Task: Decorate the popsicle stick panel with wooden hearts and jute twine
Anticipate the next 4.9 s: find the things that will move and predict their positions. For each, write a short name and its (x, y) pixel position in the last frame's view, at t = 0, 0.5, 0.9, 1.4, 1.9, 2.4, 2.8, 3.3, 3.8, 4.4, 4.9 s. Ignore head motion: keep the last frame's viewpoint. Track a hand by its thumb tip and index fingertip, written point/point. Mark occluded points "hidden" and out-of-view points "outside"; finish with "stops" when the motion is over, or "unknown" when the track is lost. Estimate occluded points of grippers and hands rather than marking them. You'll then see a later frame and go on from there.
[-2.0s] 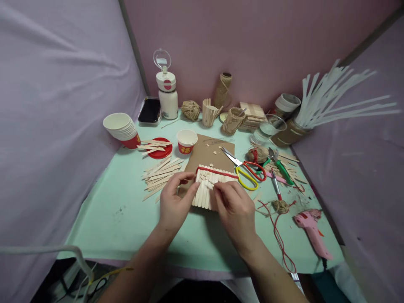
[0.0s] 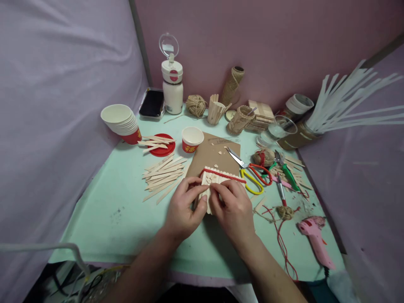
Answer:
pink hot glue gun: (314, 235) (314, 235) (314, 235) (314, 235) (314, 235) (314, 235) (314, 235) (314, 235) (314, 235) (316, 230) (321, 228)
long translucent glue stick: hidden hidden hidden hidden hidden hidden hidden hidden (397, 100) hidden (368, 293)
strand of jute twine: (210, 187) (211, 187) (210, 187) (242, 225) stops
left hand: (203, 196)/(210, 187) (205, 196)/(210, 187) (205, 196)/(210, 187) (199, 192)/(204, 185) (201, 192)/(200, 196) (354, 132)/(347, 121) (364, 118)/(350, 112) (362, 119)/(354, 113) outside unknown
right hand: (214, 190)/(210, 188) (215, 194)/(214, 189) (214, 194)/(211, 189) (250, 203)/(249, 195) (282, 241)/(277, 236) (247, 245)/(243, 247) (242, 239)/(238, 242) unknown

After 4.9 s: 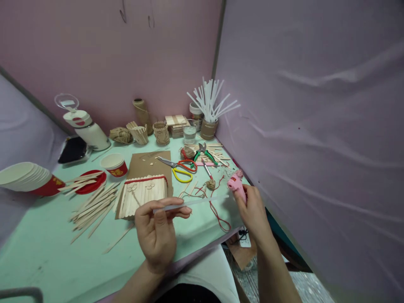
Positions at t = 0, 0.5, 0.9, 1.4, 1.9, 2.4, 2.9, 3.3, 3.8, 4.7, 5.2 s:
pink hot glue gun: (236, 185) (221, 186) (219, 186) (214, 186) (207, 191) (198, 196) (197, 197) (197, 196) (200, 197) (238, 181) (238, 183)
long translucent glue stick: (182, 205) (163, 207) (164, 224) (166, 254) (156, 251) (147, 248) (139, 239) (146, 233) (148, 233) (230, 203) (238, 207)
left hand: (162, 208)/(161, 207) (135, 218)/(132, 216) (140, 245)/(140, 240) (168, 262)/(182, 240) unknown
right hand: (235, 189)/(236, 186) (220, 191)/(220, 191) (218, 191)/(218, 191) (213, 194)/(213, 188) (205, 198)/(206, 189) (198, 205)/(201, 191) (197, 208)/(199, 195) (196, 208)/(201, 192) (199, 208)/(203, 194) (233, 188)/(237, 182) (236, 190)/(238, 185)

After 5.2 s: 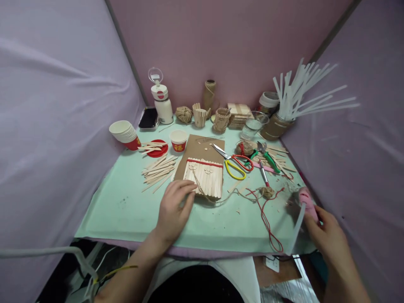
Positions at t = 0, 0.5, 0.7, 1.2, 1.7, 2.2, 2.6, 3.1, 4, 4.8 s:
pink hot glue gun: (307, 203) (301, 202) stops
long translucent glue stick: (297, 229) (279, 220) (269, 215) stops
strand of jute twine: (210, 200) (210, 200) (210, 200) (218, 206) (219, 194) (213, 186) (204, 182) (208, 185) (215, 185) (216, 187)
left hand: (193, 194)/(200, 189) (189, 191)/(202, 182) (189, 191)/(202, 183) (193, 194)/(204, 184) (206, 205)/(210, 188) (216, 212)/(216, 191) (214, 210)/(214, 190) (209, 193)/(214, 192) (214, 188)/(216, 188) (215, 189)/(215, 189)

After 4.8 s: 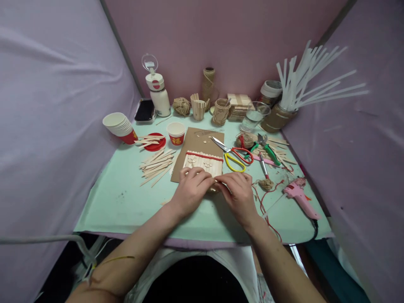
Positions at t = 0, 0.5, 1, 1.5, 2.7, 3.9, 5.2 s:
left hand: (214, 182)/(213, 182) (208, 178)/(210, 176) (199, 185)/(203, 181) (203, 189)/(207, 181) (209, 182)/(213, 181) (209, 184)/(212, 180) (205, 186)/(210, 178)

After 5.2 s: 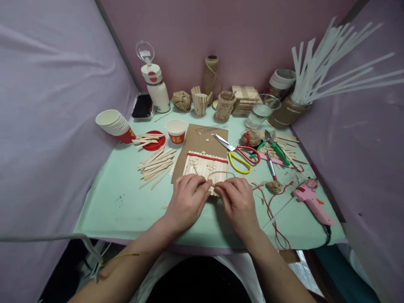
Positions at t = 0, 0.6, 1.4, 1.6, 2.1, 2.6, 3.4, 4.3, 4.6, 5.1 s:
strand of jute twine: (213, 183) (212, 182) (211, 183) (211, 183) (211, 182) (210, 182) (206, 178) (206, 175) (209, 174) (212, 180)
left hand: (208, 191)/(213, 182) (207, 189)/(211, 179) (202, 179)/(206, 176) (195, 176)/(200, 174) (202, 182)/(205, 180) (202, 189)/(206, 180) (201, 191)/(205, 179) (203, 176)/(207, 172) (207, 174)/(211, 175) (205, 174)/(210, 175)
right hand: (218, 187)/(215, 188) (220, 189)/(215, 183) (218, 188)/(215, 186) (217, 187)/(215, 187) (218, 187)/(216, 187) (216, 187)/(213, 184) (208, 183)/(205, 180) (208, 183)/(203, 179) (209, 183)/(205, 180) (232, 173)/(228, 173)

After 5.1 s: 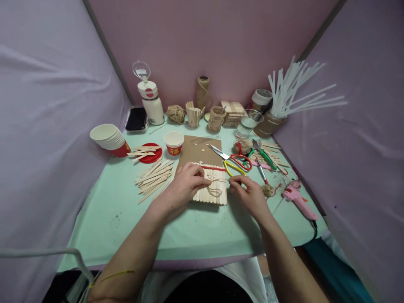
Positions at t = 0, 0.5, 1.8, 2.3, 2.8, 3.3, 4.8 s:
pink hot glue gun: (295, 195) (295, 195) (295, 195) (295, 195) (295, 195) (295, 195) (339, 203)
long translucent glue stick: (276, 207) (276, 207) (276, 207) (276, 207) (276, 207) (276, 207) (395, 225)
strand of jute twine: (214, 189) (213, 188) (211, 187) (210, 187) (210, 187) (211, 188) (214, 176)
left hand: (208, 183)/(212, 184) (208, 183)/(211, 184) (206, 184)/(209, 184) (204, 183)/(208, 184) (206, 186)/(208, 187) (204, 185)/(206, 188) (197, 172)/(198, 175)
right hand: (231, 180)/(227, 181) (216, 171)/(213, 170) (217, 191)/(215, 191) (218, 191)/(215, 191) (217, 191)/(214, 190) (218, 191)/(215, 191) (333, 213)/(325, 210)

